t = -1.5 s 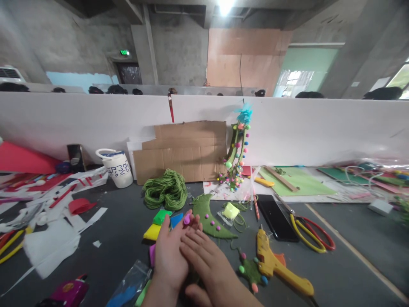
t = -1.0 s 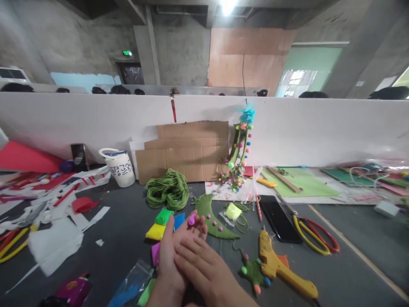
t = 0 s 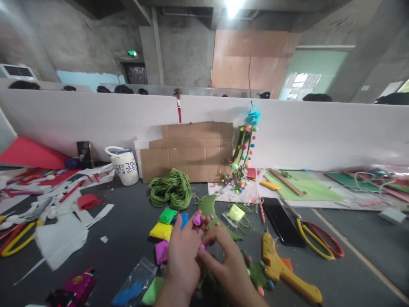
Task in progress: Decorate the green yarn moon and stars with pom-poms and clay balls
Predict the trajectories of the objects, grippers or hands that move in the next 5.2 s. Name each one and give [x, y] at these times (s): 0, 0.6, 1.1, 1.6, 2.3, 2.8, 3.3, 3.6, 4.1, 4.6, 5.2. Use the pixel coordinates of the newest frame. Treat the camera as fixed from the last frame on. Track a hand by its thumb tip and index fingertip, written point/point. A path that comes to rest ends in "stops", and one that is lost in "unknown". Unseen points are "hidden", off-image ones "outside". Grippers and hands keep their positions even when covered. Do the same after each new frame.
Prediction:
pink-purple clay lump: [197, 220] [205, 224] [205, 223] [193, 216] [189, 216] [192, 216] [193, 218] [198, 222] [214, 226] [215, 230] [216, 234]
small pink-purple clay ball: [202, 247] [241, 237] [251, 235] [227, 228] [210, 223] [210, 224] [210, 224] [210, 224] hidden hidden hidden
left hand: [181, 231]/[196, 220] [192, 226]/[198, 212] [196, 220]/[210, 214] [181, 214]/[196, 208] [179, 213]/[193, 207] [187, 215]/[195, 210] [191, 216]/[197, 210] [197, 216]/[201, 211] [205, 219]/[212, 227] [210, 221]/[210, 224] [216, 228]/[216, 229]
right hand: [201, 249]/[203, 249] [242, 226]/[236, 248] [250, 221]/[247, 244] [222, 217]/[218, 217] [210, 225]/[212, 225] [211, 223]/[213, 224] [212, 220]/[214, 224] [214, 213]/[216, 219] [216, 231]/[213, 226] [217, 231]/[215, 229] [215, 237]/[212, 237]

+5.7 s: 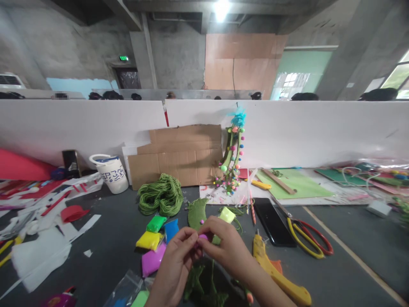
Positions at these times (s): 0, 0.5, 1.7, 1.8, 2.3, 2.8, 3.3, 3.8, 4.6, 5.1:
pink-purple clay lump: [203, 239] [199, 237] [188, 229] [189, 229] [190, 236] [203, 243] [189, 237] [196, 240] [189, 245] [191, 248]
pink-purple clay ball: hidden hidden [193, 248] [188, 255] hidden hidden hidden hidden hidden [191, 283]
left hand: [198, 235]/[198, 238] [196, 231]/[195, 233] [189, 225]/[196, 221] [187, 223]/[198, 221] [179, 231]/[195, 226] [183, 232]/[198, 226] [178, 230]/[198, 224] [182, 231]/[197, 227] [180, 235]/[194, 237] [184, 238]/[198, 236]
right hand: [201, 239]/[200, 242] [198, 240]/[196, 235] [195, 252]/[185, 245] [188, 267]/[178, 257] outside/[177, 276] outside/[180, 278] outside/[174, 291] outside/[181, 276] outside/[172, 291] outside/[188, 278]

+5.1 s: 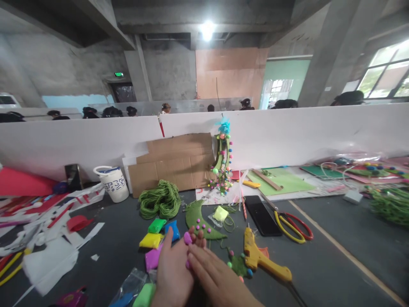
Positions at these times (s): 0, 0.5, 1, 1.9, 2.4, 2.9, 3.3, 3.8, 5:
pink-purple clay lump: [188, 238] [198, 242] [196, 242] [195, 242] [193, 240] [194, 241] [191, 240] [197, 241] [198, 242]
pink-purple clay ball: [189, 264] [202, 264] [198, 266] [192, 270] [194, 274] hidden hidden hidden hidden
left hand: [182, 231]/[193, 228] [189, 232]/[201, 226] [188, 233]/[200, 237] [186, 229]/[198, 231] [184, 230]/[196, 230] [185, 229]/[198, 231] [185, 230]/[197, 232] [187, 229]/[198, 236] [191, 230]/[201, 234]
right hand: [193, 297]/[186, 259] [204, 268]/[199, 261] outside/[189, 264] [197, 287]/[192, 266] [201, 285]/[193, 278] [201, 282]/[190, 271] outside/[188, 269] outside/[187, 261] [193, 299]/[190, 264]

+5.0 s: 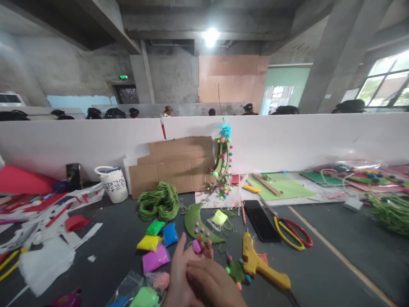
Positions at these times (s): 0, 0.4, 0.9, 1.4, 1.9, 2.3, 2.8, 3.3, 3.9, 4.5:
pink-purple clay lump: [196, 246] [190, 244] [184, 245] [185, 248] [184, 249] [184, 250] [182, 250] hidden hidden hidden
pink-purple clay ball: hidden [202, 248] [198, 227] [196, 215] stops
left hand: [190, 234]/[200, 238] [186, 231]/[196, 229] [185, 238]/[186, 236] [183, 240]/[185, 236] [181, 240]/[185, 235] [184, 239]/[186, 234] [185, 235]/[192, 230] [195, 236]/[206, 236] [188, 240]/[210, 238] [188, 237]/[212, 236]
right hand: [190, 305]/[188, 269] [201, 249]/[196, 247] [193, 212]/[193, 208] [192, 217]/[193, 214] [192, 217]/[192, 214] [193, 215]/[193, 213] [185, 255]/[182, 252] [193, 272]/[186, 265] outside/[189, 275] [192, 305]/[189, 268]

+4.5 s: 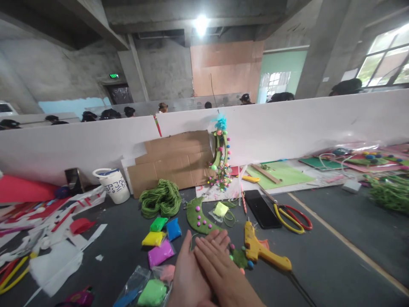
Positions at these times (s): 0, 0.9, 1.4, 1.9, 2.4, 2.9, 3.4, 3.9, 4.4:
left hand: [190, 231]/[213, 228] [182, 231]/[207, 227] [187, 230]/[212, 230] [185, 229]/[208, 225] [180, 228]/[204, 222] [178, 230]/[203, 224] [181, 233]/[207, 228] [179, 235]/[205, 230] [175, 254]/[202, 234]
right hand: [197, 294]/[192, 260] [188, 304]/[182, 267] [190, 304]/[182, 272] [193, 296]/[182, 278] [191, 294]/[182, 270] [189, 291]/[183, 263] [189, 298]/[181, 268] [192, 300]/[180, 280] outside/[188, 270]

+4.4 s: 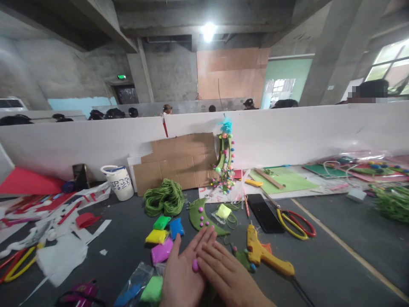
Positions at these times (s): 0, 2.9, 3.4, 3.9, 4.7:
right hand: outside/[192, 265] [182, 286]/[178, 235] outside/[175, 245] [188, 274]/[184, 230] [201, 305]/[193, 265]

